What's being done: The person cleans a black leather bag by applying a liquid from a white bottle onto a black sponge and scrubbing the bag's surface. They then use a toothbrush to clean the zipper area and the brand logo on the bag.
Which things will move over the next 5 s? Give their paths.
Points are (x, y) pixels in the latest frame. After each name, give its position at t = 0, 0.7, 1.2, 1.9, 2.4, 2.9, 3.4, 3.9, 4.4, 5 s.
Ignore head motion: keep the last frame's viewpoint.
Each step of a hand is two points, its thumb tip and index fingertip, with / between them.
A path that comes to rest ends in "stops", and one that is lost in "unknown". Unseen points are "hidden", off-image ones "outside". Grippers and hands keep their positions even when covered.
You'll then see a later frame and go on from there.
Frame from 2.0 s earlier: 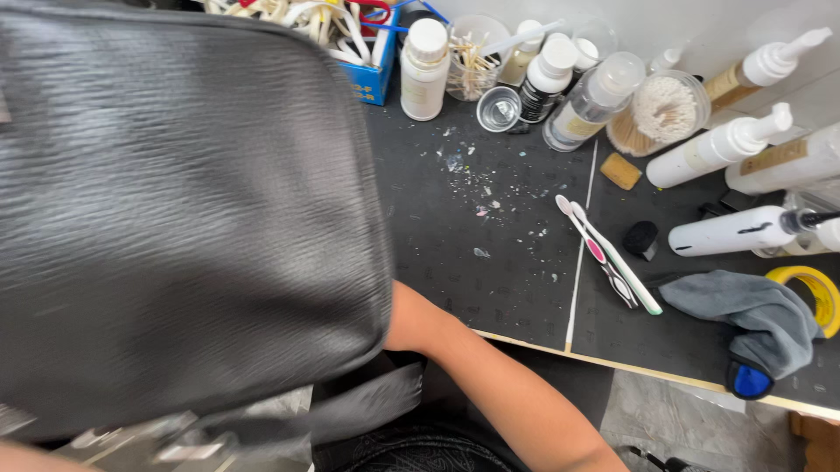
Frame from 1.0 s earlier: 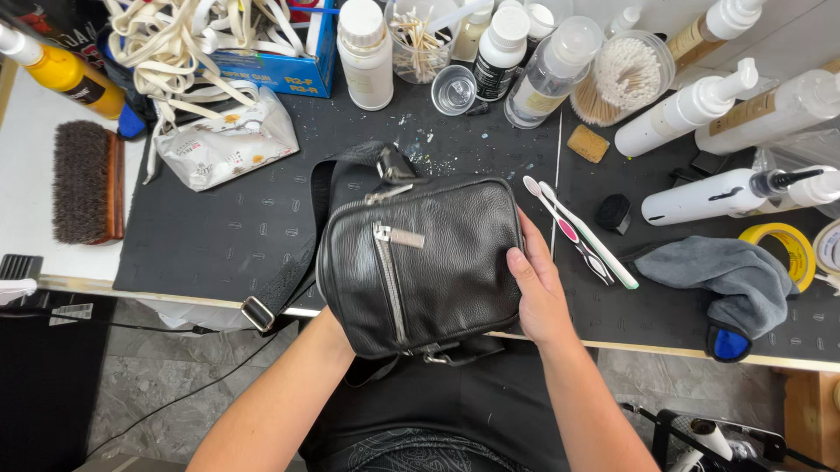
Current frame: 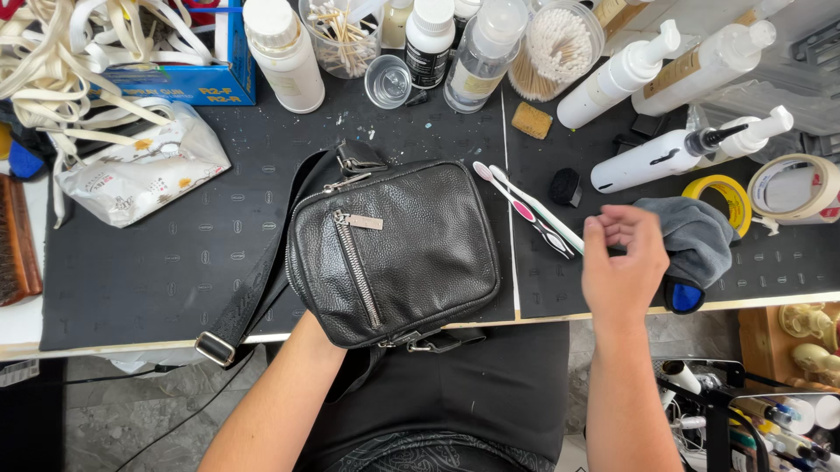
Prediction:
black sponge applicator: (566, 186) (566, 186) (562, 185) (517, 255) (525, 256) (488, 260) (471, 259) (464, 261) (459, 259) (454, 255)
white bottle with black nozzle: (651, 160) (651, 160) (651, 160) (651, 160) (651, 160) (647, 160) (607, 213) (603, 219) (596, 217) (615, 211)
left hand: (364, 213)/(395, 204) (337, 252)/(343, 237) (260, 246)/(262, 233) (425, 257)/(418, 222) (508, 274)/(514, 257) (474, 273)/(476, 252) (458, 274)/(460, 254) (452, 276)/(453, 256) (443, 274)/(445, 254) (440, 272)/(442, 254)
right hand: (592, 220)/(606, 212) (557, 207)/(578, 167) (551, 206)/(597, 162) (497, 276)/(549, 229) (535, 305)/(579, 259) (619, 171)/(653, 147) (616, 198)/(593, 198) (585, 220)/(569, 213) (584, 218)/(566, 211) (619, 206)/(595, 203)

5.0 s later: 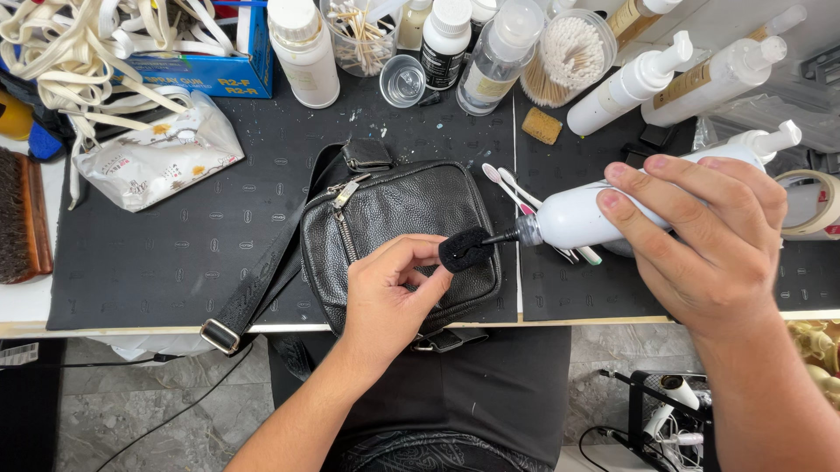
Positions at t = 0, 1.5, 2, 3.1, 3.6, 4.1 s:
black leather bag: (400, 229) (400, 229) (404, 258) (406, 248) stops
black sponge applicator: (465, 249) (499, 266) (507, 222) (509, 221) (471, 204) (419, 205)
white bottle with black nozzle: (627, 206) (637, 132) stops
left hand: (450, 265)/(453, 248) (478, 286)/(476, 266) (321, 258)/(315, 242) (335, 248)/(365, 239) (376, 212)/(401, 204) (375, 212)/(398, 204)
right hand: (630, 202)/(607, 199) (495, 279)/(491, 255) (506, 236)/(507, 223) (503, 234)/(513, 219) (478, 214)/(479, 197) (438, 213)/(421, 200)

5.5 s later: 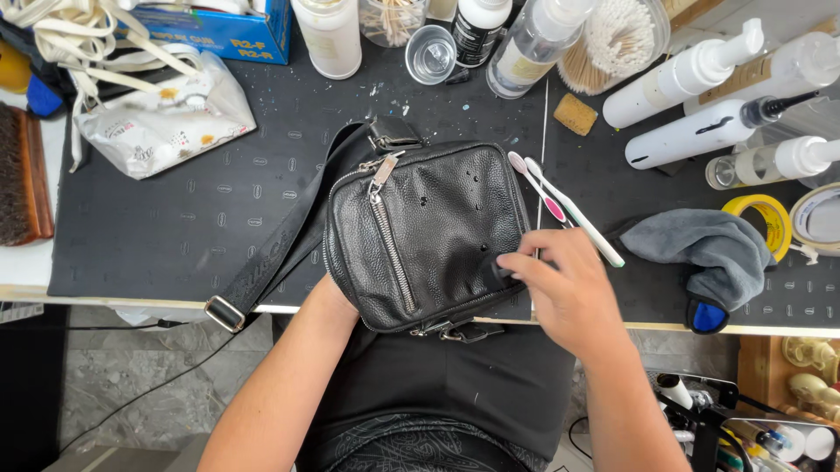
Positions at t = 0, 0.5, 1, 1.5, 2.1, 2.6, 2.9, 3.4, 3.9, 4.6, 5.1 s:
black sponge applicator: (500, 269) (461, 273) (418, 269) (456, 271) (441, 272) (467, 221) (437, 228) (500, 259) (466, 155) (377, 183) (414, 165)
right hand: (529, 279)/(509, 262) (482, 277)/(477, 257) (432, 286)/(430, 261) (471, 282)/(469, 258) (458, 287)/(448, 266) (473, 231)/(473, 214) (450, 243)/(447, 221) (509, 271)/(501, 251) (464, 165)/(475, 149) (384, 200)/(385, 175) (421, 177)/(421, 157)

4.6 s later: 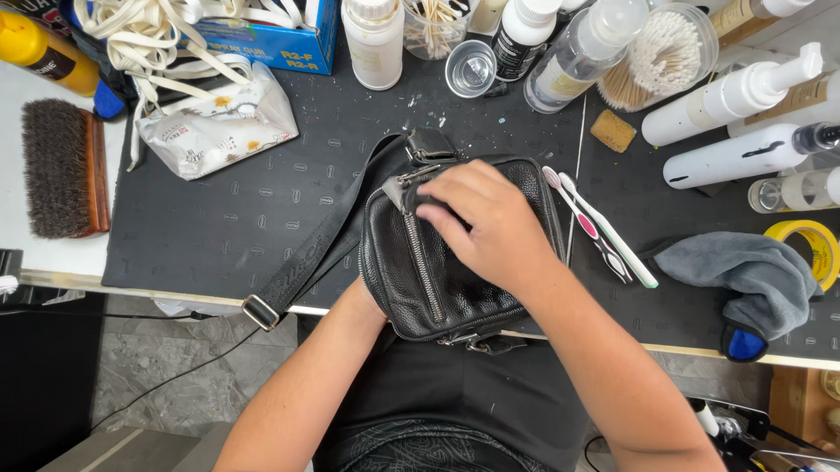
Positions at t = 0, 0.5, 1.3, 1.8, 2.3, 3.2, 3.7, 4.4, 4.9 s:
black leather bag: (453, 256) (458, 249) (455, 250) (458, 238) stops
black sponge applicator: (419, 199) (455, 183) (453, 207) (465, 265) (477, 323) (546, 281) (520, 228) (461, 308) (500, 325)
right hand: (424, 216)/(427, 192) (461, 195)/(462, 175) (456, 214)/(458, 195) (454, 295)/(444, 274) (485, 336)/(476, 314) (544, 286)/(557, 272) (521, 236)/(530, 221) (480, 318)/(464, 306) (519, 337)/(507, 323)

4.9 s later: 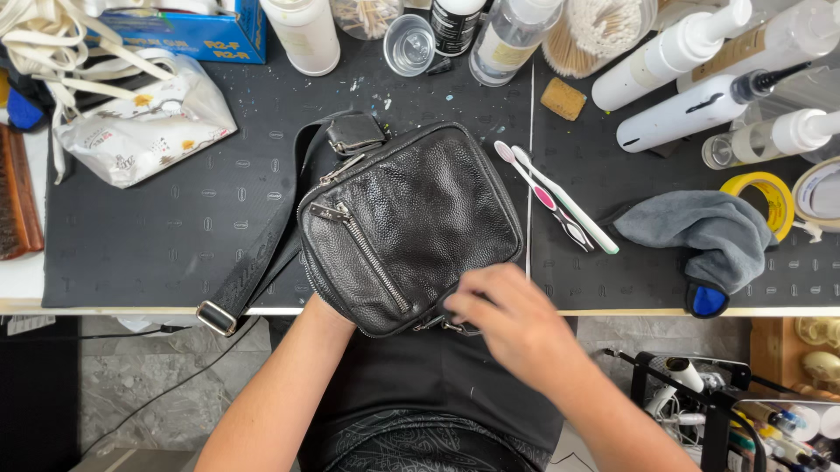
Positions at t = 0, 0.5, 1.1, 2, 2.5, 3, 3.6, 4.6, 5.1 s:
black sponge applicator: (453, 307) (473, 167) (350, 182) (397, 157) (455, 149) (511, 201) (422, 317) (505, 208) (455, 262)
left hand: (374, 204)/(387, 184) (380, 207)/(388, 182) (396, 225)/(402, 192) (392, 221)/(414, 206) (388, 212)/(410, 196) unknown
right hand: (474, 317)/(458, 304) (479, 174)/(486, 158) (362, 192)/(354, 170) (403, 160)/(395, 144) (465, 151)/(456, 133) (521, 210)/(522, 190) (439, 328)/(423, 311) (512, 209)/(514, 196) (396, 218)/(388, 199)

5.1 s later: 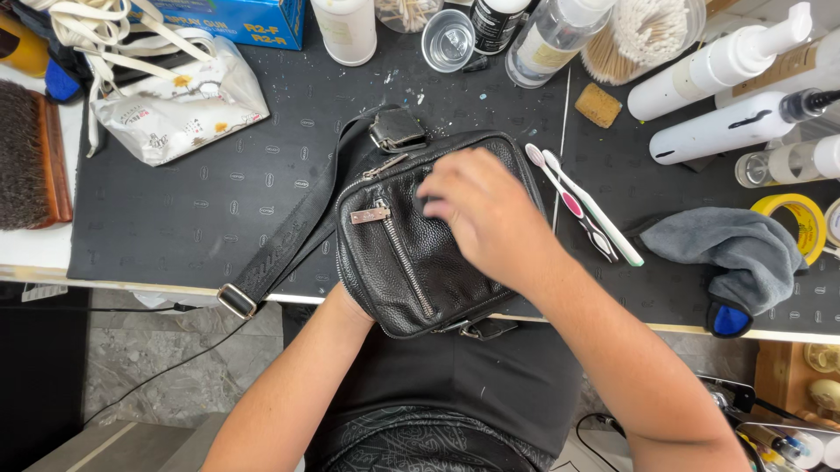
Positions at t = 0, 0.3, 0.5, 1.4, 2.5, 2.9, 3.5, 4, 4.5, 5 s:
black leather bag: hidden hidden hidden (435, 240) (441, 240) (432, 240) (450, 231) (466, 233) (452, 234) (453, 220)
black sponge applicator: (488, 263) (448, 302) (447, 292) (569, 261) (562, 241) (515, 286) (372, 259) (383, 261) (427, 305) (541, 342)
right hand: (433, 214)/(428, 194) (472, 313)/(453, 300) (470, 306)/(452, 289) (594, 265)/(584, 251) (586, 251)/(576, 239) (545, 277)/(524, 263) (381, 246)/(374, 241) (394, 249)/(386, 238) (434, 284)/(426, 282) (563, 329)/(543, 323)

